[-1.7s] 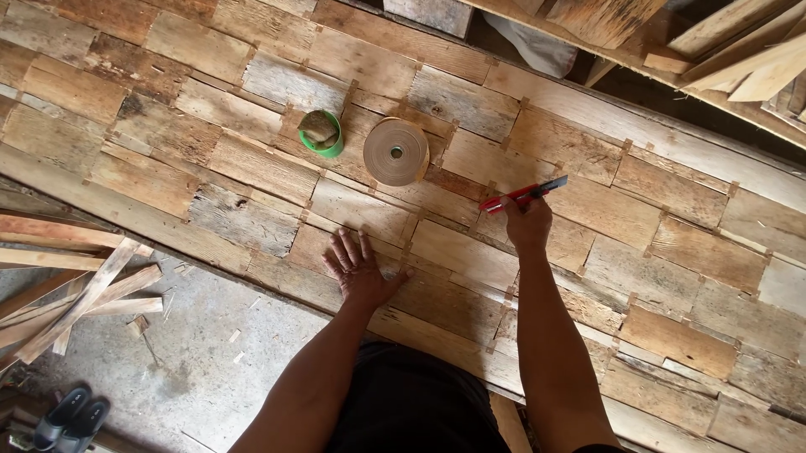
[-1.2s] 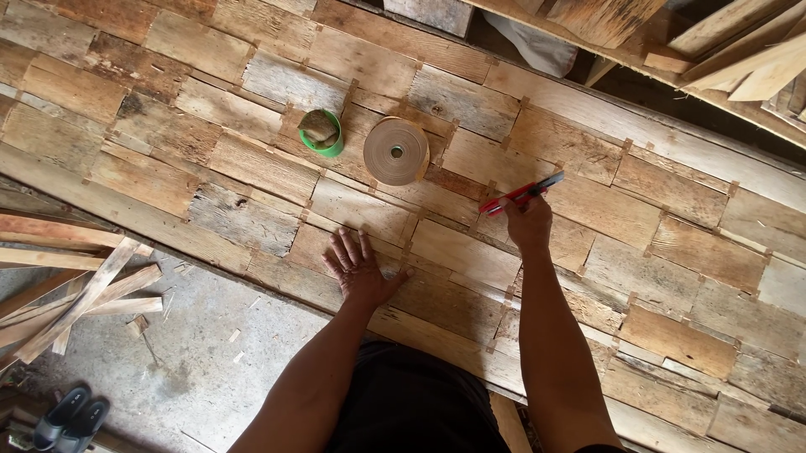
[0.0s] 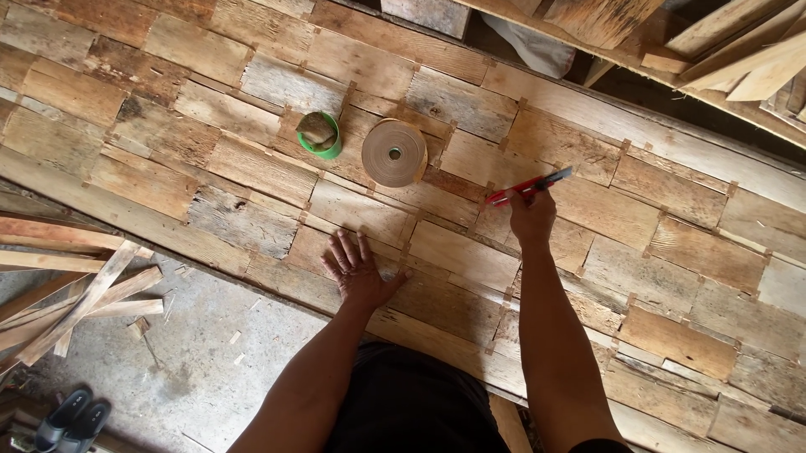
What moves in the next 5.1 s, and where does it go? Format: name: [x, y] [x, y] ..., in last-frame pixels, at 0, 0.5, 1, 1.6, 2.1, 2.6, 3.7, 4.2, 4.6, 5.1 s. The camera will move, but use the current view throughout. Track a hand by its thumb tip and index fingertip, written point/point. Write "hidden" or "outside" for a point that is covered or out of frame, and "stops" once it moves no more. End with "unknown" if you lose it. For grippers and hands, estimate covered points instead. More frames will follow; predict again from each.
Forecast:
red utility knife: [529, 187] [529, 187] [526, 188] [535, 197] [521, 199] [521, 210] [464, 253] [431, 202] [421, 200] [415, 205]
left hand: [411, 273]/[356, 231] [411, 275]/[358, 232] [413, 274]/[358, 230] [412, 273]/[358, 232] [412, 274]/[359, 231] [411, 273]/[359, 231] [424, 184]/[422, 178] [400, 191]/[411, 174] [396, 198]/[402, 183] [394, 203]/[401, 192]
right hand: [509, 191]/[520, 193] [509, 190]/[521, 191] [507, 191]/[515, 193] [515, 195]/[521, 196] [500, 201]/[509, 201] [502, 217]/[510, 215] [456, 259]/[460, 255] [440, 211]/[438, 200] [431, 207]/[428, 199] [429, 212]/[425, 202]

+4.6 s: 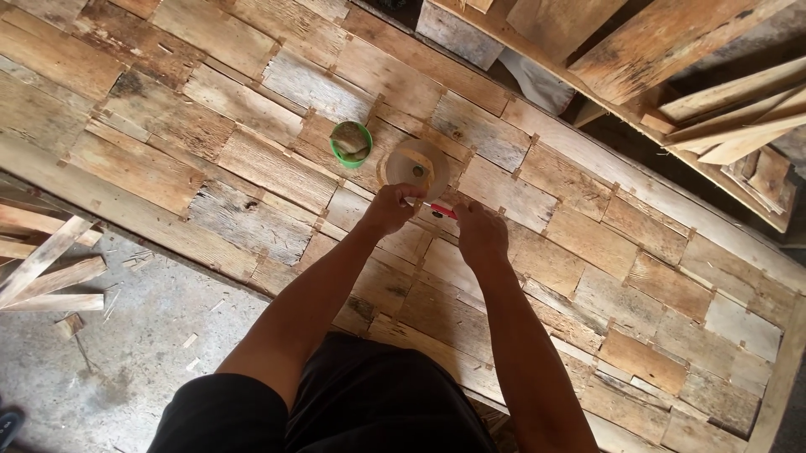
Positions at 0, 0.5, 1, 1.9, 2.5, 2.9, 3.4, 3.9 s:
red utility knife: [451, 214] [441, 218] [441, 226] [427, 264] hidden hidden hidden hidden
small cut piece of brown tape: hidden hidden hidden [375, 230] [368, 198] [354, 156] [354, 141] [365, 141]
left hand: [418, 209]/[425, 195] [416, 213]/[422, 203] [410, 217]/[417, 203] [371, 220]/[372, 216] [343, 190]/[360, 198] [350, 155]/[348, 154] [341, 135]/[334, 127] [363, 136]/[323, 123]
right hand: [462, 222]/[458, 213] [456, 226]/[451, 216] [457, 234]/[453, 226] [427, 273]/[432, 263] [369, 197]/[370, 195] [358, 157]/[361, 156] [365, 143]/[381, 132] [366, 141]/[382, 130]

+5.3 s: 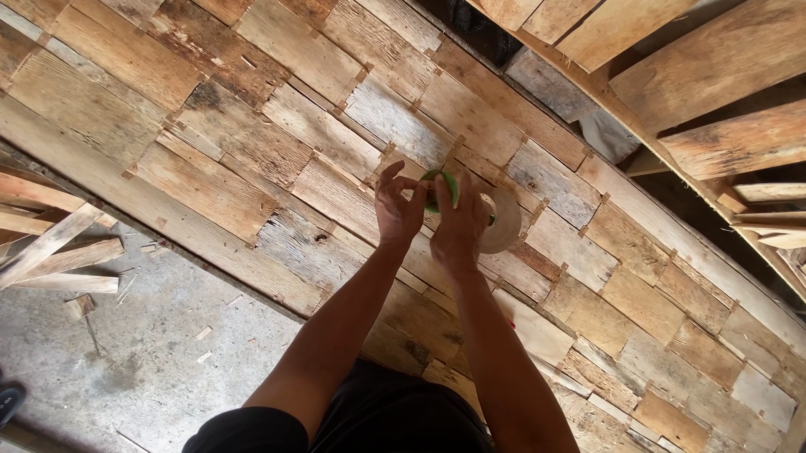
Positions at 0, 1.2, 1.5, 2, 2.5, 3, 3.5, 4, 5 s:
small cut piece of brown tape: [426, 185] [426, 186] [446, 222] [479, 261] [497, 280] [562, 230] [574, 181] [572, 174] [574, 172]
left hand: [422, 183]/[418, 190] [417, 183]/[412, 190] [438, 219]/[438, 221] [470, 259]/[470, 261] [491, 284]/[488, 282] [423, 269]/[394, 251] [424, 263]/[394, 246] [425, 260]/[398, 242] [428, 259]/[402, 241]
right hand: [450, 224]/[438, 177] [446, 208]/[455, 185] [452, 223]/[447, 224] [485, 256]/[476, 254] [499, 274]/[495, 273] [559, 226]/[560, 224] [572, 175]/[576, 174] [568, 170]/[576, 168] [571, 166]/[584, 169]

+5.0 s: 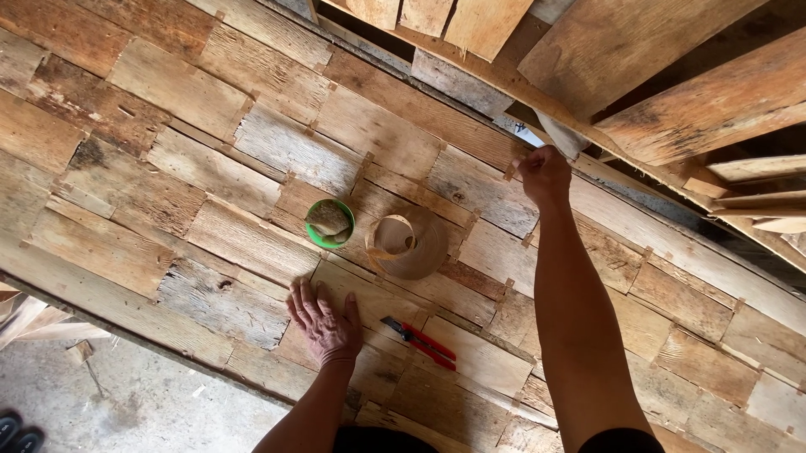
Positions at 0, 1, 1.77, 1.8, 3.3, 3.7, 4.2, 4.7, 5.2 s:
green cup with sponge: [329, 223] [329, 223] [329, 223] [329, 223] [329, 223] [329, 223] [335, 238] [385, 215] [546, 181]
right hand: [513, 162]/[528, 162] [518, 162]/[528, 162] [563, 124]/[536, 149] [561, 122]/[534, 148] [423, 266]/[434, 247] [362, 287]/[391, 230] [324, 262]/[356, 207] [369, 230]/[409, 191] [523, 188]/[583, 164]

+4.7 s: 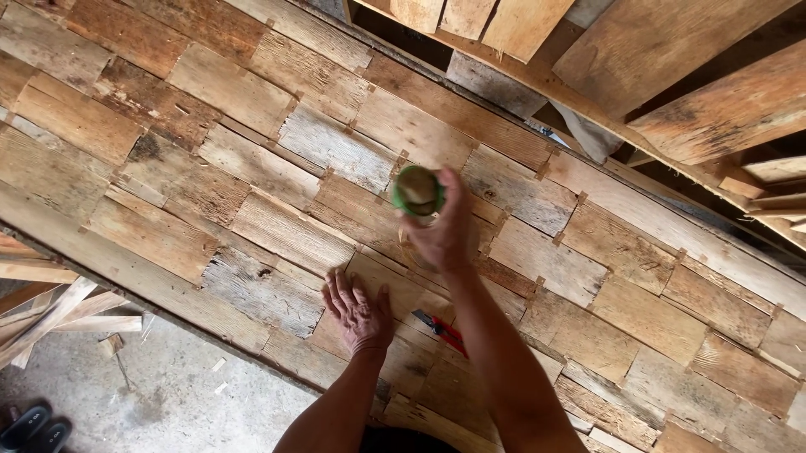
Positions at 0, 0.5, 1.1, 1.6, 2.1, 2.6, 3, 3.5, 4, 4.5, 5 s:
red utility knife: [442, 331] [442, 331] [442, 331] [442, 331] [442, 331] [442, 331] [442, 331] [443, 339] [562, 421] [540, 443] [531, 449]
roll of brown paper tape: [456, 239] [456, 239] [456, 239] [456, 239] [456, 239] [456, 239] [456, 239] [456, 239] [456, 239] [426, 239] [423, 224]
green cup with sponge: [417, 193] [579, 161] [571, 161] [568, 160] [556, 153] stops
left hand: [385, 284]/[348, 271] [384, 283]/[349, 271] [386, 283]/[351, 270] [385, 282]/[352, 270] [386, 281]/[351, 268] [386, 281]/[351, 269] [386, 280]/[349, 268] [380, 283]/[340, 268] [388, 291]/[353, 259] [452, 290]/[435, 232] [440, 276]/[455, 231]
right hand: [400, 209]/[441, 168] [555, 171]/[617, 143] [545, 174]/[605, 146] [540, 183]/[609, 142] [553, 204]/[564, 182] [544, 212]/[536, 180] [484, 310]/[485, 315] [446, 361]/[457, 343] [548, 422]/[552, 414] [525, 448]/[524, 447] [516, 452]/[516, 452]

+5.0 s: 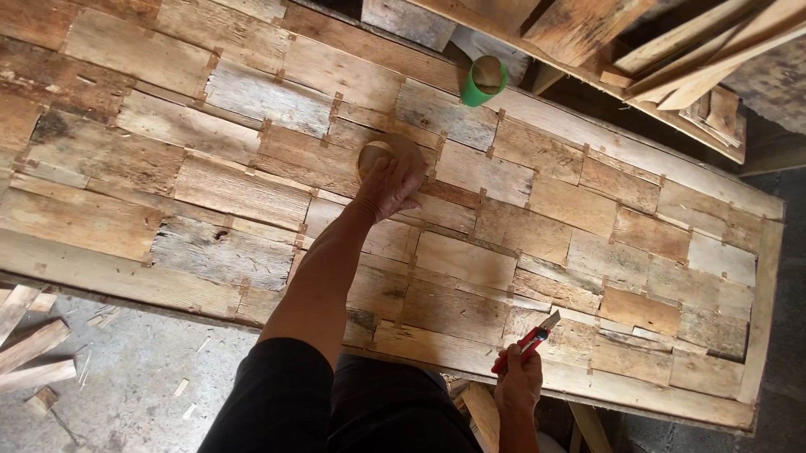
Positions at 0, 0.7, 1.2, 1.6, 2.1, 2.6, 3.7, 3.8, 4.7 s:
red utility knife: [526, 342] [506, 305] [447, 248] [376, 180] [362, 161] [362, 156] [375, 105] stops
roll of brown paper tape: [392, 165] [247, 152] [262, 159] stops
left hand: [417, 209]/[425, 160] [294, 191]/[278, 140] [244, 256]/[193, 271] [244, 276]/[210, 310] [245, 272]/[211, 304] stops
right hand: [516, 347]/[515, 347] [491, 304]/[490, 304] [434, 250]/[430, 244] [361, 187]/[362, 186] [347, 165]/[350, 168] [345, 165]/[350, 166] [359, 111]/[364, 110] [355, 118]/[360, 115] [356, 117]/[365, 115]

